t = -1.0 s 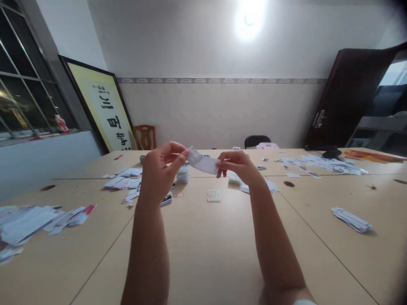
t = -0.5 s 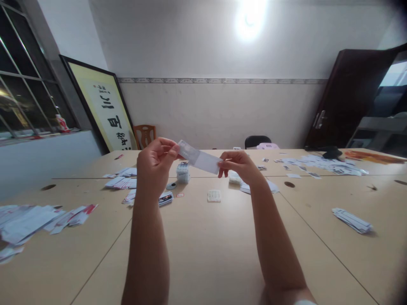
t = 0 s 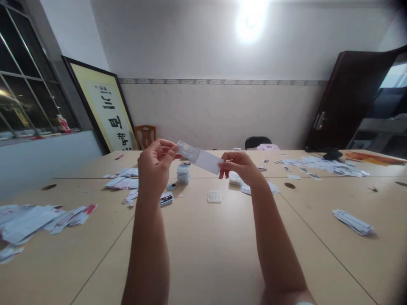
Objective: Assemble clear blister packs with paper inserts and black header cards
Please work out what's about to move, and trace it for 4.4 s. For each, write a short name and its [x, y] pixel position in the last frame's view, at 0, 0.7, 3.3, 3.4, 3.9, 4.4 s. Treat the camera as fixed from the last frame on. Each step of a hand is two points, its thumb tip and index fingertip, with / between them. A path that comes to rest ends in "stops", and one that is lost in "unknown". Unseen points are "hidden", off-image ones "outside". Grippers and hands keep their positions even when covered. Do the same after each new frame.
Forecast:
black printed header label: [188, 152] [186, 149] [219, 156] [221, 156] [230, 158] [228, 153]
left hand: [179, 147]/[175, 149] [180, 143]/[173, 148] [225, 160]/[219, 148] [228, 161]/[222, 147] [234, 162]/[233, 148] [220, 152]/[223, 146]
right hand: [217, 164]/[222, 170] [217, 157]/[222, 164] [279, 165]/[280, 166] [282, 158]/[280, 156] [224, 159]/[229, 154] [224, 150]/[225, 151]

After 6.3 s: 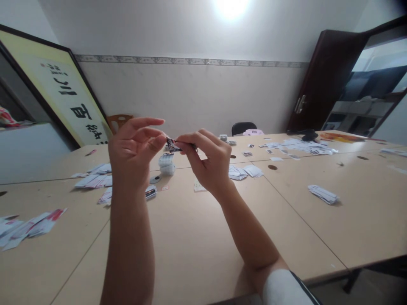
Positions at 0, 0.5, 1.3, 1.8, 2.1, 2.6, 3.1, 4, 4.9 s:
black printed header label: [180, 146] [204, 133] [299, 111] [257, 112] [224, 117] [244, 122] [244, 126] [232, 121] [210, 124]
clear plastic pack with small parts: [200, 186] [200, 186] [202, 185] [205, 159] [216, 155] [224, 152] [218, 152] [211, 149] [202, 152]
left hand: [172, 137]/[159, 122] [201, 159]/[199, 150] [204, 187]/[202, 182] [208, 172]/[207, 151] [219, 172]/[219, 136] [219, 166]/[233, 147] [216, 157]/[223, 151] [210, 154]/[216, 151] [192, 139]/[193, 139]
right hand: [180, 140]/[173, 149] [207, 130]/[203, 137] [302, 109]/[305, 113] [253, 114]/[256, 111] [223, 117]/[224, 113] [237, 124]/[244, 122] [229, 126]/[242, 125] [216, 125]/[234, 117] [211, 132]/[213, 129]

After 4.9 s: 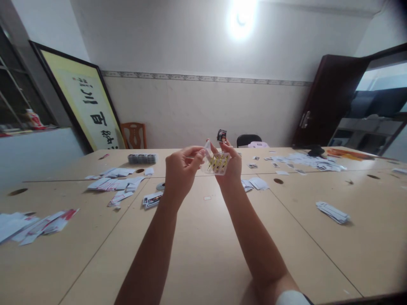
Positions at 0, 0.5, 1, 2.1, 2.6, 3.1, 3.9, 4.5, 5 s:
black printed header label: [222, 136] [231, 139] [240, 142] [233, 142] [223, 156] [223, 163] stops
clear plastic pack with small parts: [217, 162] [224, 162] [230, 161] [214, 160] [215, 165] [215, 170] stops
left hand: [207, 150]/[207, 150] [232, 171]/[228, 158] [226, 169]/[230, 163] [219, 162]/[209, 148] [210, 151]/[208, 151] [214, 161]/[206, 157] [210, 159]/[207, 158] [210, 158]/[208, 157] [215, 161]/[208, 156]

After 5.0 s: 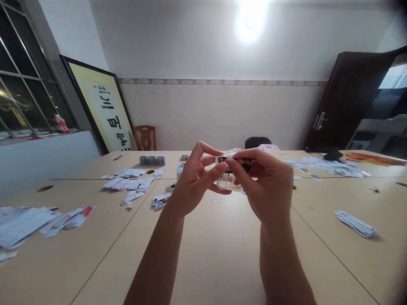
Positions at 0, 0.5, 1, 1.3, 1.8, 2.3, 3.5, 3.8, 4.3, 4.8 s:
left hand: [227, 164]/[220, 159] [228, 164]/[220, 160] [227, 162]/[218, 161] [228, 161]/[219, 160] [223, 163]/[217, 156] [222, 162]/[215, 156] [218, 156]/[218, 158] [222, 159]/[218, 159] stops

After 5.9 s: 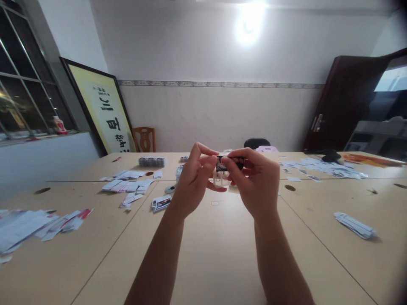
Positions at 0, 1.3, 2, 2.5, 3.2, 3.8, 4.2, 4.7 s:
clear plastic pack with small parts: [223, 171] [224, 172] [224, 171] [223, 167] stops
right hand: [225, 160]/[226, 163] [227, 161]/[227, 165] [228, 161]/[227, 166] [224, 156]/[225, 161] [223, 154]/[224, 158] [224, 155]/[223, 158] [224, 157]/[230, 156] [226, 156]/[235, 160]

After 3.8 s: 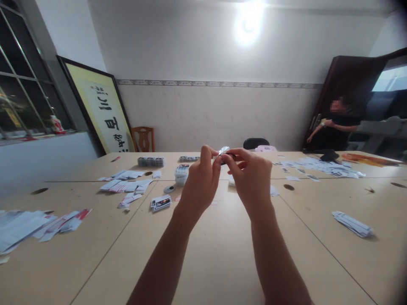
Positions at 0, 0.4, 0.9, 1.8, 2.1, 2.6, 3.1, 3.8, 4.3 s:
black printed header label: [226, 158] [228, 159] [227, 158] [227, 157] [229, 158] [227, 158] [227, 158] [222, 158] [214, 155]
clear plastic pack with small parts: [225, 163] [225, 164] [224, 165] [224, 166] [226, 167] [225, 166] [225, 166] [220, 166] [214, 163]
left hand: [222, 158]/[218, 159] [224, 158]/[218, 158] [222, 155]/[213, 157] [223, 154]/[213, 157] [224, 155]/[215, 157] [222, 154]/[214, 157] [222, 155]/[213, 158] [218, 155]/[207, 156] [212, 158]/[202, 153]
right hand: [224, 155]/[223, 157] [224, 156]/[230, 155] [227, 156]/[236, 159] [232, 152]/[236, 158] [233, 152]/[238, 159] [233, 152]/[238, 159] [233, 152]/[236, 159] [230, 150]/[233, 157] [224, 159]/[224, 152]

